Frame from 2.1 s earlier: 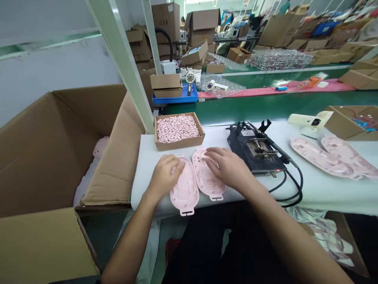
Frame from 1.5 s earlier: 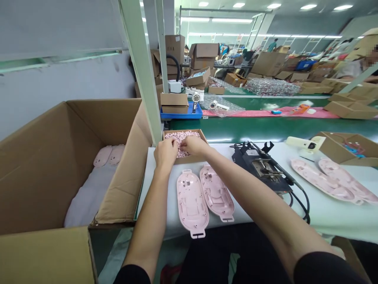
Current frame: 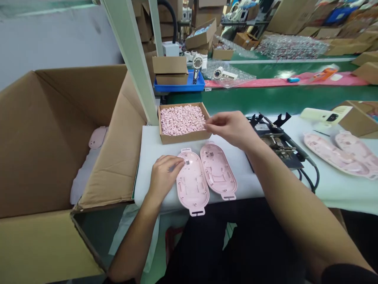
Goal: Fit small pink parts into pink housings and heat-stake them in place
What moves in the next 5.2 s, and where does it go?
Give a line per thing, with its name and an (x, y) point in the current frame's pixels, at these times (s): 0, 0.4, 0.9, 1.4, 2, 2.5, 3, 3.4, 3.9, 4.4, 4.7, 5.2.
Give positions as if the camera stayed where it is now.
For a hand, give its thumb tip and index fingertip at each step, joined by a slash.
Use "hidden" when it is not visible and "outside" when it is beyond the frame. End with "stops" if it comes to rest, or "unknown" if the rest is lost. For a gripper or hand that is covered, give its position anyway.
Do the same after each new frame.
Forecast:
small pink plastic part: (206, 125) (209, 148) (211, 149) (213, 152) (213, 152) (213, 151) hidden hidden hidden hidden hidden hidden
left hand: (184, 162)/(185, 162) (188, 165)/(188, 165) (187, 164)/(187, 166) (183, 161)/(185, 158) (185, 169)/(186, 159) (185, 165)/(188, 160) (182, 168)/(188, 161) (188, 164)/(191, 160) (184, 160)/(185, 150) (187, 161)/(184, 152) (186, 161)/(184, 148) (186, 161)/(185, 148)
right hand: (204, 126)/(205, 128) (213, 150)/(208, 151) (214, 150)/(210, 149) (217, 148)/(211, 138) (216, 150)/(211, 139) (215, 150)/(210, 139) (215, 149)/(210, 141) (214, 149)/(210, 140) (215, 150)/(210, 141) (216, 152)/(211, 139) (216, 153)/(211, 140) (219, 155)/(214, 142)

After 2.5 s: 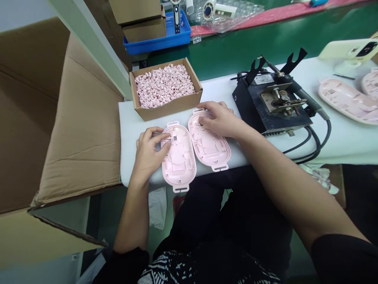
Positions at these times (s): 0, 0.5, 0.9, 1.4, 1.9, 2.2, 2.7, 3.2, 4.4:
black soldering iron: (303, 95) (303, 95) (303, 95) (303, 95) hidden hidden hidden hidden (223, 134)
small pink plastic part: (200, 122) hidden hidden hidden hidden hidden hidden (198, 127) (193, 128)
left hand: (168, 143)/(170, 136) (165, 146)/(171, 137) (170, 141)/(172, 137) (165, 137)/(165, 126) (170, 138)/(166, 129) (170, 138)/(166, 124) (170, 138)/(167, 124) (191, 131)/(192, 128) (169, 142)/(168, 124)
right hand: (202, 120)/(196, 109) (201, 120)/(196, 110) (201, 120)/(196, 110) (201, 121)/(196, 110) (202, 123)/(196, 108) (202, 124)/(197, 110) (207, 126)/(201, 111) (203, 124)/(196, 112) (232, 137)/(215, 120)

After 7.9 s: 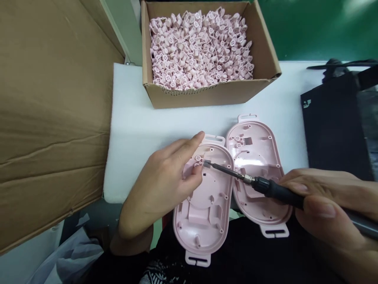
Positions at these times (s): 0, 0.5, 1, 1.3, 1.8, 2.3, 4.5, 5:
pink oval housing: (203, 201) (209, 190) stops
pink oval housing: (258, 175) (258, 175) (265, 182) (266, 184) (265, 185) (266, 184) hidden hidden
small pink plastic part: (239, 142) (239, 142) (245, 144) (246, 148) (246, 149) (247, 146) hidden hidden
left hand: (195, 163)/(204, 132) (234, 147)/(232, 134) (246, 144)/(244, 147) (243, 147)/(242, 149) stops

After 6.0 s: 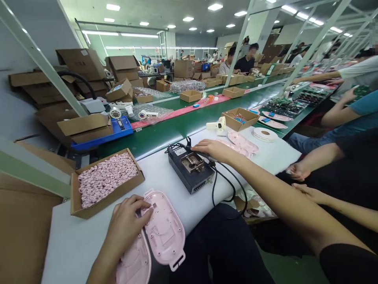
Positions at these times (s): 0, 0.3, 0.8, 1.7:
pink oval housing: (132, 259) (132, 259) (136, 280) hidden
pink oval housing: (164, 227) (166, 233) (161, 236) (223, 221)
left hand: (150, 208)/(150, 211) (147, 210)/(149, 212) (140, 209)/(144, 209) (124, 203)/(123, 198)
right hand: (203, 151)/(190, 151) (205, 189)/(195, 180) (148, 282)/(144, 280) (268, 221)/(251, 210)

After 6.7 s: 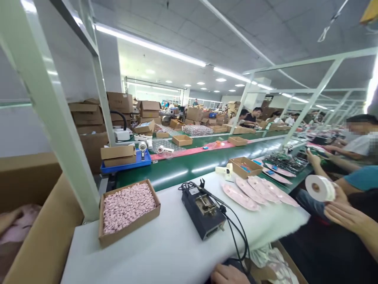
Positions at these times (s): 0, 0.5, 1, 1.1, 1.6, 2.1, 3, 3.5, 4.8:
pink oval housing: hidden hidden hidden outside (190, 245) (189, 247) (179, 250) stops

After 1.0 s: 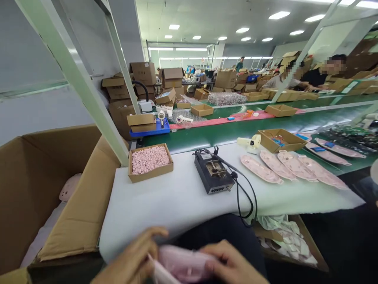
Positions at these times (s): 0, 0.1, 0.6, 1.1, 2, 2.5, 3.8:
pink oval housing: hidden (161, 239) (156, 204) (148, 202) (164, 206) stops
pink oval housing: hidden (200, 217) (196, 192) (195, 193) (185, 192) stops

